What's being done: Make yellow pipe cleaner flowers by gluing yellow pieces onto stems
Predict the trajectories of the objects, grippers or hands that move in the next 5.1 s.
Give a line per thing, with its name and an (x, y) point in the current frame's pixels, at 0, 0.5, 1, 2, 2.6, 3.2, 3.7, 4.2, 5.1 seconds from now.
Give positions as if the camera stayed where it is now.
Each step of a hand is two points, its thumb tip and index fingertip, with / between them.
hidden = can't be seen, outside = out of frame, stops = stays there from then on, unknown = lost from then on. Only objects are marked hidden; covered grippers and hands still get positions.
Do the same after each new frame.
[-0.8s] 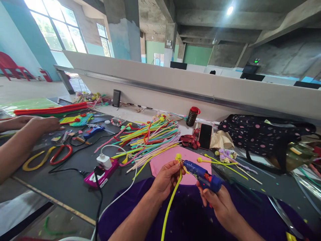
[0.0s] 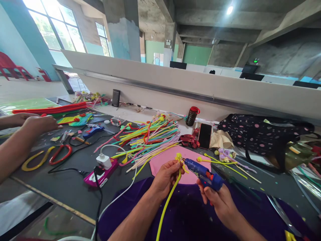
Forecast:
yellow pipe cleaner stem with flower head: (169, 198) (168, 198) (162, 191) (164, 199) (166, 200) (169, 200) (168, 199) (164, 198) (159, 192)
blue hot glue gun: (203, 175) (202, 175) (206, 182) (198, 191) stops
small yellow pipe cleaner piece: hidden hidden hidden (187, 171) (188, 164) (184, 166) stops
left hand: (181, 164)/(182, 166) (181, 164)/(181, 166) (175, 158)/(175, 160) (181, 163)/(182, 164) (182, 165)/(183, 169) (183, 165)/(185, 170) (183, 165)/(183, 171) (185, 166)/(183, 172) (184, 169)/(184, 172)
right hand: (205, 187)/(200, 193) (205, 187)/(201, 196) (207, 201)/(204, 184) (194, 174)/(193, 174) (192, 165)/(190, 167) (188, 166)/(186, 167) (186, 167)/(186, 170) (188, 167)/(188, 169) (191, 165)/(188, 168)

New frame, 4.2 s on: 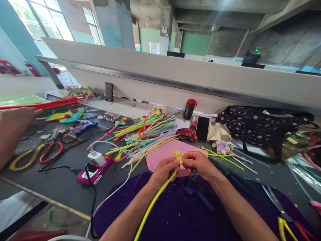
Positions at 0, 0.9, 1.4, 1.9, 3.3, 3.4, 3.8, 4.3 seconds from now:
yellow pipe cleaner stem with flower head: (159, 194) (152, 188) (155, 191) (155, 193) (153, 194) (153, 194) (155, 191) (169, 194)
small yellow pipe cleaner piece: (181, 161) (181, 160) (187, 157) (187, 158) hidden hidden hidden hidden
left hand: (180, 161)/(179, 167) (180, 164)/(179, 167) (180, 166)/(182, 170) (182, 168)/(183, 174) (183, 170)/(184, 177) (182, 170)/(184, 176) (180, 167)/(181, 173) (181, 164)/(180, 167)
right hand: (183, 162)/(183, 164) (186, 160)/(183, 162) (191, 155)/(190, 157) (190, 160)/(189, 160) (189, 164)/(187, 166) (189, 164)/(186, 166) (195, 152)/(189, 149) (187, 158)/(186, 157)

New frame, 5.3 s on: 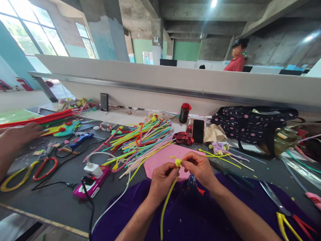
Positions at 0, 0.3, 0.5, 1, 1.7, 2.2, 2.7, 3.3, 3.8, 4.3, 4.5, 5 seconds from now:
yellow pipe cleaner stem with flower head: (168, 197) (162, 202) (163, 202) (152, 200) (150, 199) (161, 200) (162, 201) (159, 199) (165, 199) (166, 201) (167, 201) (145, 203)
left hand: (178, 170)/(180, 171) (177, 169)/(179, 170) (177, 169)/(179, 170) (175, 166)/(175, 170) (175, 167)/(176, 169) (177, 167)/(177, 171) (176, 168)/(177, 171) (173, 167)/(172, 167) (174, 169)/(175, 170) (175, 169)/(177, 170) (177, 170)/(179, 169) (178, 173)/(178, 177)
right hand: (182, 164)/(182, 164) (182, 164)/(181, 165) (182, 164)/(181, 165) (185, 159)/(180, 157) (184, 161)/(180, 157) (177, 167)/(176, 166) (177, 165)/(177, 168) (180, 164)/(177, 160) (178, 172)/(176, 158) (179, 169)/(177, 163) (179, 169)/(177, 163) (185, 174)/(178, 156)

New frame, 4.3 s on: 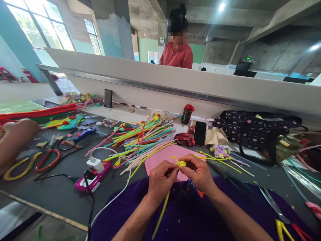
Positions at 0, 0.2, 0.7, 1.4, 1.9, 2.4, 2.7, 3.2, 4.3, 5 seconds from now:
yellow pipe cleaner stem with flower head: (167, 199) (167, 199) (146, 200) (149, 196) (160, 201) (155, 208) (171, 204) (183, 196) (175, 192) (175, 193)
blue hot glue gun: (195, 189) (195, 189) (195, 189) (195, 189) (195, 189) (192, 189) (205, 180) (203, 179) (189, 169) (188, 169)
left hand: (177, 169)/(179, 170) (179, 170)/(180, 169) (180, 172)/(179, 176) (182, 177)/(180, 180) (178, 172)/(175, 172) (178, 167)/(175, 169) (175, 167)/(173, 168) (171, 163)/(172, 166) (168, 161)/(168, 164) (169, 161)/(168, 165)
right hand: (181, 169)/(179, 162) (181, 168)/(179, 163) (186, 174)/(180, 156) (184, 180)/(178, 172) (195, 162)/(191, 155) (196, 202)/(200, 192) (208, 187)/(205, 183) (207, 191)/(194, 186) (194, 181)/(187, 188) (192, 179)/(186, 185)

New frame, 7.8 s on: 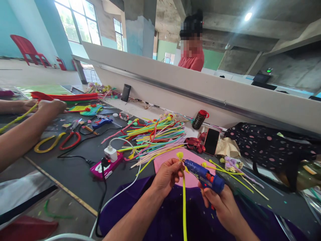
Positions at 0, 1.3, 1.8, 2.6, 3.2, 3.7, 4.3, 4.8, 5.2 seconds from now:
yellow pipe cleaner stem with flower head: (184, 197) (177, 204) (183, 209) (174, 202) (173, 203) (172, 202) (173, 204) (173, 203) (173, 206)
blue hot glue gun: (204, 176) (203, 197) (200, 197) stops
left hand: (183, 162)/(181, 166) (178, 158)/(179, 162) (185, 164)/(183, 166) (186, 163)/(185, 169) (186, 163)/(184, 168) (186, 164)/(185, 169) (186, 164)/(185, 169) (186, 165)/(185, 169) (188, 167)/(187, 171)
right hand: (205, 188)/(202, 199) (206, 209)/(206, 195) (206, 210)/(208, 195) (190, 167)/(188, 167) (187, 167)/(188, 169) (195, 164)/(192, 163) (192, 166)/(191, 167) (194, 164)/(190, 160) (195, 171)/(192, 166)

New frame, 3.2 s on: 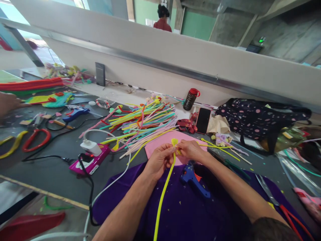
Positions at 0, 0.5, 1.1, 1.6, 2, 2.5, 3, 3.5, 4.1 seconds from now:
yellow pipe cleaner stem with flower head: (165, 187) (164, 187) (165, 188) (165, 187) (165, 190) (168, 190) (171, 189) stops
left hand: (176, 147)/(175, 152) (176, 148)/(176, 153) (176, 148)/(176, 153) (177, 149)/(176, 153) (179, 150)/(178, 155) (180, 152)/(180, 156) (181, 152)/(182, 157) (179, 151)/(179, 156) (182, 153)/(182, 159)
right hand: (179, 150)/(180, 151) (186, 145)/(183, 145) (184, 148)/(183, 149) (185, 146)/(181, 143) (186, 153)/(182, 149) (185, 154)/(183, 155) (184, 154)/(184, 153) (188, 147)/(183, 149) (183, 155)/(183, 157)

